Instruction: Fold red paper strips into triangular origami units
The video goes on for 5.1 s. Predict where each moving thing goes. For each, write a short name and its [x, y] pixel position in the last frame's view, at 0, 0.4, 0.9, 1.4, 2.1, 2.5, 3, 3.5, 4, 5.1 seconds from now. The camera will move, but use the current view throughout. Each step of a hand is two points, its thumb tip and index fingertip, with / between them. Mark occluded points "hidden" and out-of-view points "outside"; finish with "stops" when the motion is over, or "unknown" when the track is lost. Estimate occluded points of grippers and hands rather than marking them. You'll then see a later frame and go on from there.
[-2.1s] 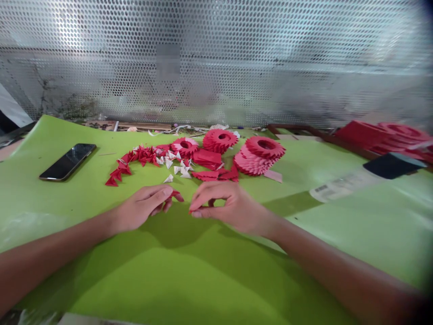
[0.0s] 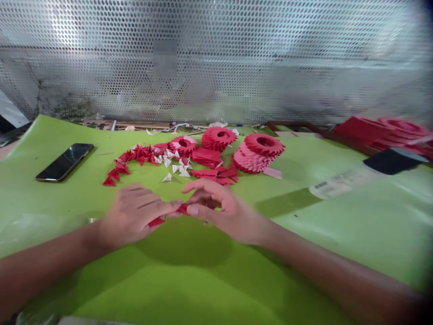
strip of nested red paper units: [156, 222] [152, 227] [150, 235] [148, 244] [153, 222] [151, 215] [154, 218] [152, 219] [154, 223] [152, 237]
left hand: [176, 211]/[175, 209] [175, 213]/[180, 210] [173, 218]/[178, 215] [169, 219]/[195, 226] [181, 217]/[179, 207] [181, 208]/[175, 209] [183, 212]/[182, 205] [182, 212]/[176, 210] [184, 217]/[184, 210] [168, 214]/[177, 213]
right hand: [185, 211]/[180, 195] [189, 209]/[184, 216] [188, 214]/[182, 220] [189, 214]/[184, 222] [187, 213]/[185, 221] [187, 213]/[183, 212] [187, 210]/[183, 220] [184, 221]/[180, 211] [186, 215]/[184, 208] [184, 214]/[188, 218]

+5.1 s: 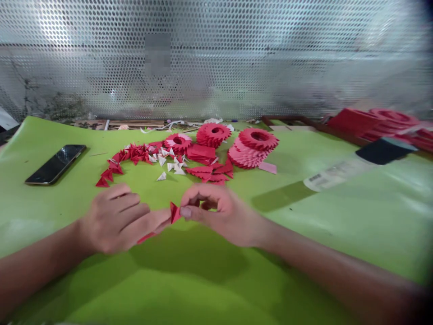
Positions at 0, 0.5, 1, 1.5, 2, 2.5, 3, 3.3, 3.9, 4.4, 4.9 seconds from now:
red folded paper triangle: [175, 213] [178, 211] [176, 225] [182, 236] [181, 231] [182, 223] [180, 205] [178, 202] [181, 203] [186, 192] [186, 194]
strip of nested red paper units: [145, 237] [142, 233] [144, 234] [147, 234] [149, 235] [151, 235] [151, 220] [151, 215] [162, 212] [157, 209] [157, 216]
left hand: [162, 213]/[171, 211] [158, 210]/[171, 214] [164, 230]/[179, 228] [166, 231]/[174, 234] [176, 231]/[173, 225] [171, 221]/[172, 223] [167, 209]/[173, 217] [175, 209]/[174, 209] [169, 220]/[178, 196] [171, 206]/[177, 200] [168, 230]/[174, 188]
right hand: [177, 212]/[182, 216] [183, 207]/[183, 213] [179, 222]/[182, 224] [182, 231]/[183, 236] [184, 225]/[180, 232] [183, 214]/[180, 213] [182, 209]/[170, 198] [183, 202]/[173, 202] [183, 201]/[180, 203] [189, 190]/[188, 194] [188, 191]/[187, 194]

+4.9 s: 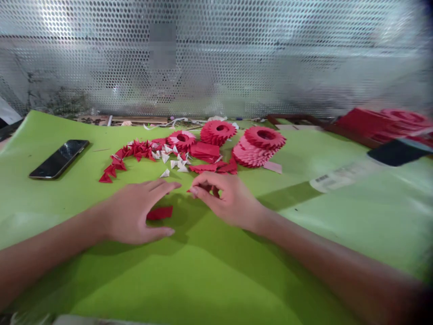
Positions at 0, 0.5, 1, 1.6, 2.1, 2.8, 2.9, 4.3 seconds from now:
red folded paper triangle: [190, 191] [191, 189] [189, 186] [188, 201] [184, 200] [184, 205] [184, 205] [185, 197]
strip of nested red paper units: [160, 213] [166, 209] [169, 198] [165, 201] [176, 201] [178, 204] [178, 204] [174, 201]
left hand: [171, 228]/[177, 186] [168, 211]/[167, 211] [166, 192]/[165, 201] [174, 202]/[174, 210] [175, 197]/[179, 210] [176, 202]/[184, 206] [176, 202]/[185, 207] [179, 207]/[182, 199]
right hand: [193, 189]/[191, 192] [193, 187]/[193, 191] [191, 185]/[191, 191] [189, 203]/[188, 204] [191, 201]/[187, 200] [191, 208]/[185, 209] [192, 208]/[187, 207] [192, 198]/[188, 195]

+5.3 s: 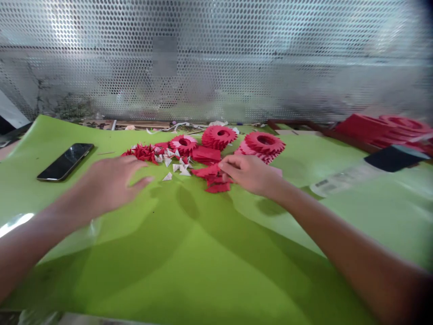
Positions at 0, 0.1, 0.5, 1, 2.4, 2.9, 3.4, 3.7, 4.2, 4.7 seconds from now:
bunch of loose red paper triangles: [116, 175] [116, 175] [122, 173] [128, 171] [169, 196] [166, 193] stops
left hand: [151, 178]/[146, 167] [130, 164]/[118, 161] [130, 173]/[121, 167] unknown
right hand: [219, 166]/[226, 178] [222, 167]/[234, 176] [187, 179]/[194, 185] [140, 167]/[136, 167] [185, 201]/[177, 202] [186, 200]/[180, 200] stops

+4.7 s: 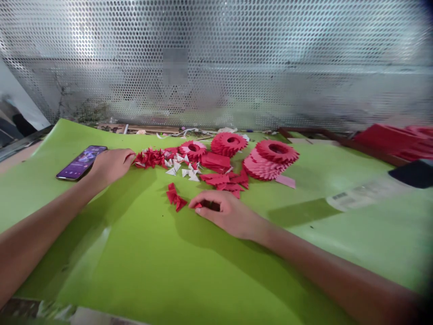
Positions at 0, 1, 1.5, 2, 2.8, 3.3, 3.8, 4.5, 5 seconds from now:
red folded paper triangle: [199, 206] [198, 206] [197, 202] [197, 195] [196, 208] [199, 201] [200, 206] [198, 206] [201, 199]
left hand: [133, 156]/[132, 160] [148, 163]/[150, 159] [185, 206]/[187, 210] [187, 207]/[190, 209] [185, 212]/[182, 214] [186, 204]/[181, 206] [183, 202]/[189, 205] [184, 205]/[191, 206] [184, 200]/[186, 202]
right hand: [194, 208]/[189, 208] [193, 209]/[187, 205] [192, 202]/[193, 212] [199, 193]/[192, 198] [194, 212]/[190, 210] [198, 204]/[195, 205] [203, 207]/[194, 205] [202, 208]/[195, 207] [201, 200]/[196, 202]

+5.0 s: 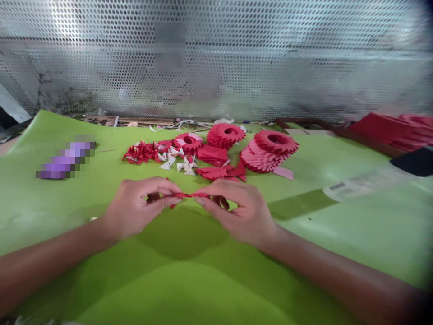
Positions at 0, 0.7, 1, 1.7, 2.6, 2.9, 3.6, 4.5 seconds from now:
red folded paper triangle: [198, 195] [192, 189] [189, 195] [175, 175] [182, 191] [180, 192] hidden [183, 201]
red folded paper triangle: [182, 195] [180, 187] [183, 195] [170, 175] [178, 188] [176, 190] hidden [176, 201]
red folded paper triangle: hidden hidden hidden [179, 200] [192, 193] [190, 194] [188, 202] [197, 196]
left hand: [179, 197]/[181, 198] [178, 193]/[184, 183] [182, 199]/[188, 193] [173, 177]/[171, 176] [177, 190]/[177, 192] [179, 191]/[177, 193] [184, 202]/[175, 204] [184, 206]/[187, 208]
right hand: [198, 197]/[192, 199] [193, 194]/[191, 205] [191, 200]/[194, 213] [186, 202]/[178, 197] [190, 196]/[187, 196] [192, 196]/[184, 192] [190, 198]/[184, 190] [196, 197]/[191, 196]

